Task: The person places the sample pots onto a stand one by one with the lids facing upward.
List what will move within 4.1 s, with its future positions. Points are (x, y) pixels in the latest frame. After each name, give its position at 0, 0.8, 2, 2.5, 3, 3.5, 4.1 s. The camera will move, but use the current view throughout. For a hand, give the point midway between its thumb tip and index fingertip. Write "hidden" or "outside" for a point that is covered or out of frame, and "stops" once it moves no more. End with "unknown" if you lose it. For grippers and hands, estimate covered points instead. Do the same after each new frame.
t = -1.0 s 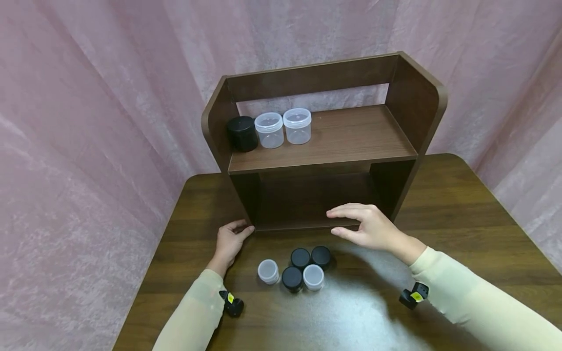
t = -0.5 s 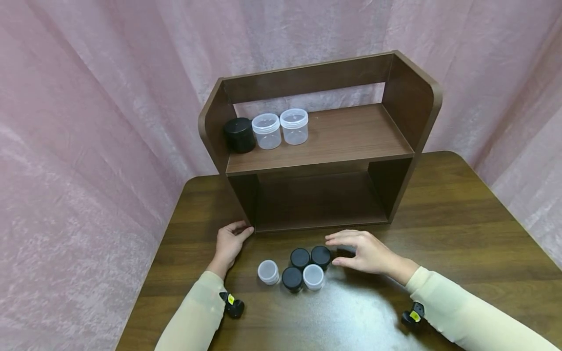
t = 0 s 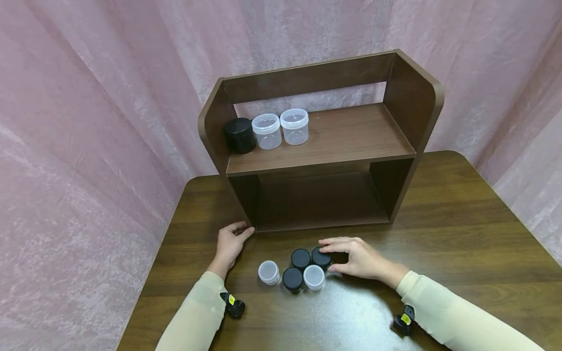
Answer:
small black sample pot: (321, 257) (321, 259) (328, 258) (332, 250) (335, 236) (342, 211) (343, 171)
right hand: (321, 260) (319, 261) (325, 256) (331, 246) (336, 233) (343, 208) (345, 167)

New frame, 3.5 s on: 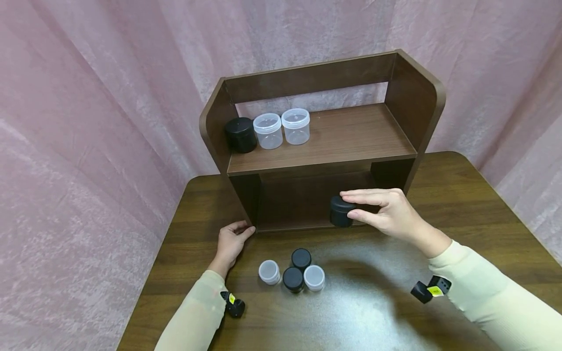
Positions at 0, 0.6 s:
small black sample pot: (342, 211) (344, 170)
right hand: (344, 207) (346, 167)

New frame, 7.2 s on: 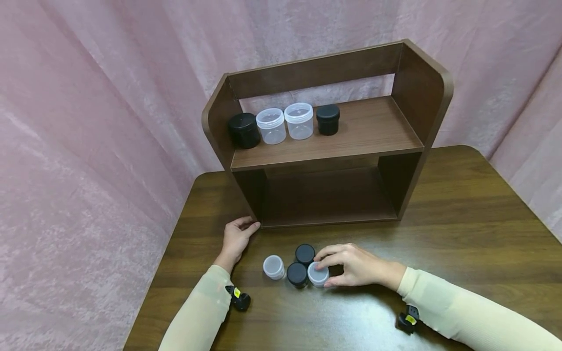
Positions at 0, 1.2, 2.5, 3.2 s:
small translucent sample pot: (318, 274) (320, 272) (326, 247) (323, 222)
right hand: (317, 277) (320, 273) (326, 247) (325, 221)

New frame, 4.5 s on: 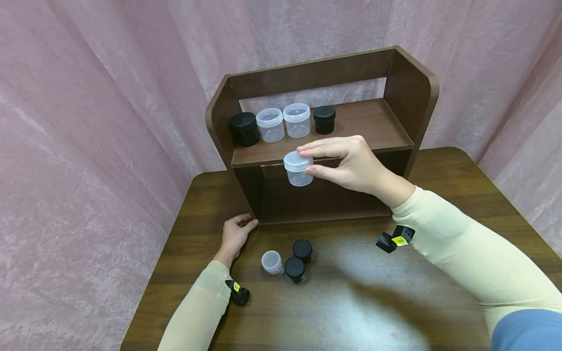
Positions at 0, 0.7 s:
small translucent sample pot: (299, 169) (267, 150)
right hand: (301, 164) (265, 146)

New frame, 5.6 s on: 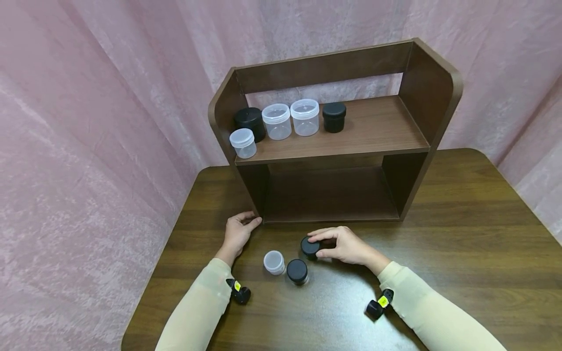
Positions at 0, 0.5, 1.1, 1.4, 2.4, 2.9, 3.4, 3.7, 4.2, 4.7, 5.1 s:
small black sample pot: (311, 248) (313, 245) (312, 246) (313, 245) (312, 236) (312, 226) (311, 213) (310, 206) (306, 190) (294, 163) (281, 151)
right hand: (309, 248) (311, 246) (311, 241) (312, 239) (313, 230) (313, 219) (312, 205) (311, 199) (308, 185) (295, 156) (281, 145)

